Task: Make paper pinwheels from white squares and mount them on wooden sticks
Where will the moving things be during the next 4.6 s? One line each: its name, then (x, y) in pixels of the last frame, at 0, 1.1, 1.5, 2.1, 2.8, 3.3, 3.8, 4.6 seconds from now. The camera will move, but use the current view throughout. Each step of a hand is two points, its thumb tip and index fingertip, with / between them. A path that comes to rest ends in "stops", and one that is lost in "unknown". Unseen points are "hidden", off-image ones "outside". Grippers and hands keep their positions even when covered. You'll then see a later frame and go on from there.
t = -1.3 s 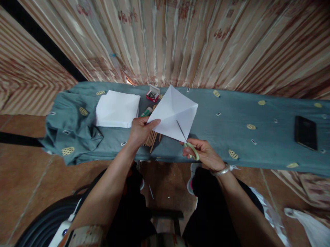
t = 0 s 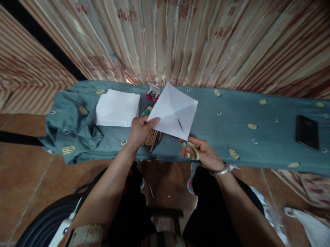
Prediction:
creased white paper square: (173, 112) (175, 114) (175, 114) (164, 106) (185, 140) (191, 114) (181, 110) (158, 103)
green-handled scissors: (188, 143) (188, 142) (187, 143) (197, 148) (208, 131) (215, 119) (205, 127) (186, 143)
left hand: (160, 120)/(159, 123) (161, 121)/(161, 122) (161, 121)/(160, 124) (151, 114)/(150, 117) (173, 135)/(170, 136) (191, 141)/(183, 118) (182, 126)/(177, 118) (160, 115)/(156, 105)
right hand: (184, 147)/(179, 145) (181, 150)/(184, 150) (180, 151)/(184, 149) (195, 157)/(188, 149) (200, 136)/(203, 125) (204, 122)/(207, 116) unknown

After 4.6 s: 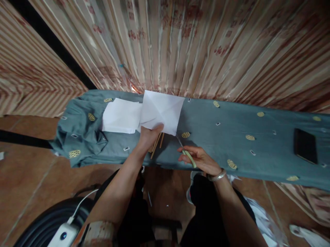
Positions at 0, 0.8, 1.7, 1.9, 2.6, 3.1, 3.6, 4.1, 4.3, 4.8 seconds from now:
creased white paper square: (161, 113) (166, 116) (167, 117) (167, 116) (166, 116) (168, 118) (170, 119) (172, 120) stops
left hand: (162, 124)/(159, 115) (167, 127)/(162, 116) (168, 129)/(162, 116) (167, 129)/(162, 117) (167, 128)/(163, 119) (168, 129)/(165, 121) (170, 131)/(167, 125) (171, 132)/(168, 125) (171, 132)/(168, 125) (172, 134)/(170, 128)

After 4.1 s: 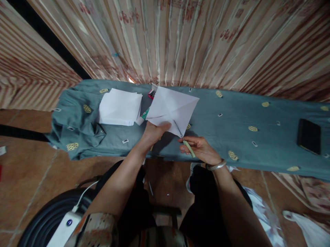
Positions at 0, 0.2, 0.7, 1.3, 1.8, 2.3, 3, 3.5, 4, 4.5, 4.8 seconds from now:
creased white paper square: (172, 111) (171, 111) (173, 113) (175, 114) (175, 114) (175, 114) (164, 110) (176, 123) (182, 130) (188, 112) (189, 103)
green-handled scissors: (185, 141) (184, 141) (185, 141) (186, 141) (186, 140) (186, 141) (194, 146) (214, 127) (211, 127) (216, 121) (214, 118)
left hand: (171, 124)/(168, 117) (170, 124)/(167, 117) (172, 126)/(169, 120) (173, 127)/(170, 122) (173, 127)/(170, 121) (173, 128)/(169, 123) (165, 122)/(160, 114) (169, 132)/(168, 123) (175, 135)/(174, 126) (171, 120)/(176, 118) (182, 124)/(184, 119)
right hand: (178, 149)/(176, 144) (178, 149)/(176, 144) (178, 148)/(177, 145) (178, 149)/(180, 147) (178, 148)/(181, 148) (178, 149)/(185, 150) (189, 155)/(186, 149) (208, 127)/(203, 127) (201, 133)/(200, 127) (203, 122)/(205, 120) (202, 116)/(204, 116)

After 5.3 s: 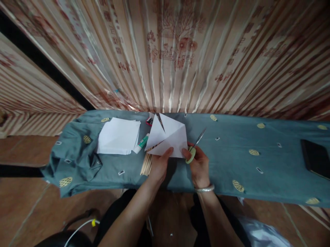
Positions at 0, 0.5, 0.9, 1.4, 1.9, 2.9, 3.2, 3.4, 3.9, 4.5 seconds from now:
creased white paper square: (168, 137) (154, 132) (160, 135) (161, 136) (161, 135) (161, 135) (160, 135) (161, 135) (166, 139) (168, 141)
green-handled scissors: (194, 148) (184, 170) stops
left hand: (173, 147)/(167, 140) (159, 142)/(154, 136) (164, 146)/(159, 140) (165, 147)/(160, 142) (164, 147)/(159, 140) (164, 147)/(160, 140) (164, 147)/(160, 141) (164, 147)/(159, 141) (168, 151)/(163, 143) (171, 154)/(167, 148)
right hand: (181, 150)/(186, 145) (180, 176)/(175, 171) (180, 180)/(173, 176) (180, 180)/(174, 177) (178, 184)/(174, 176) (177, 182)/(175, 177) (177, 183)/(176, 177) (176, 183)/(175, 178) (177, 180)/(174, 177) (178, 179)/(175, 177)

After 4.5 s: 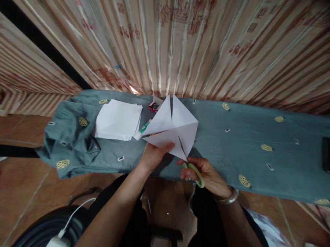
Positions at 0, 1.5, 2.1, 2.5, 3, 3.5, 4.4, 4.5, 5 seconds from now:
creased white paper square: (173, 128) (174, 129) (174, 130) (174, 130) (174, 130) (164, 124) (187, 153) (188, 150) (196, 132)
green-handled scissors: (189, 165) (189, 164) (189, 163) (189, 163) (188, 164) (199, 172) (221, 152) (222, 150) (227, 144)
left hand: (175, 143)/(171, 137) (176, 145)/(172, 138) (176, 147)/(171, 140) (176, 146)/(171, 139) (176, 146)/(172, 138) (167, 138)/(161, 125) unknown
right hand: (182, 172)/(177, 167) (181, 174)/(177, 167) (180, 175)/(176, 167) (179, 175)/(177, 167) (179, 176)/(178, 168) (192, 179)/(188, 174) (209, 157)/(210, 148) (209, 155)/(211, 148) (212, 144)/(215, 141)

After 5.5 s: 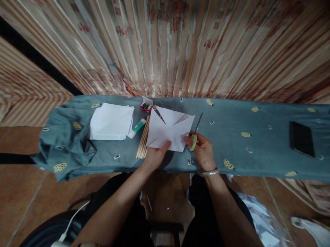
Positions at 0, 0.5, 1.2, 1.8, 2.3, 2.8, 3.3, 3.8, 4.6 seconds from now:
creased white paper square: (169, 128) (148, 119) (158, 124) (159, 124) (159, 124) (158, 123) (158, 123) (157, 123) (165, 128)
green-handled scissors: (195, 135) (181, 157) stops
left hand: (171, 141)/(166, 134) (151, 127)/(146, 120) (159, 133)/(156, 126) (160, 134)/(157, 126) (160, 133)/(156, 126) (159, 133)/(155, 125) (160, 133)/(156, 125) (159, 133)/(155, 124) (166, 139)/(161, 131)
right hand: (183, 138)/(187, 135) (175, 162)/(172, 159) (174, 164)/(172, 160) stops

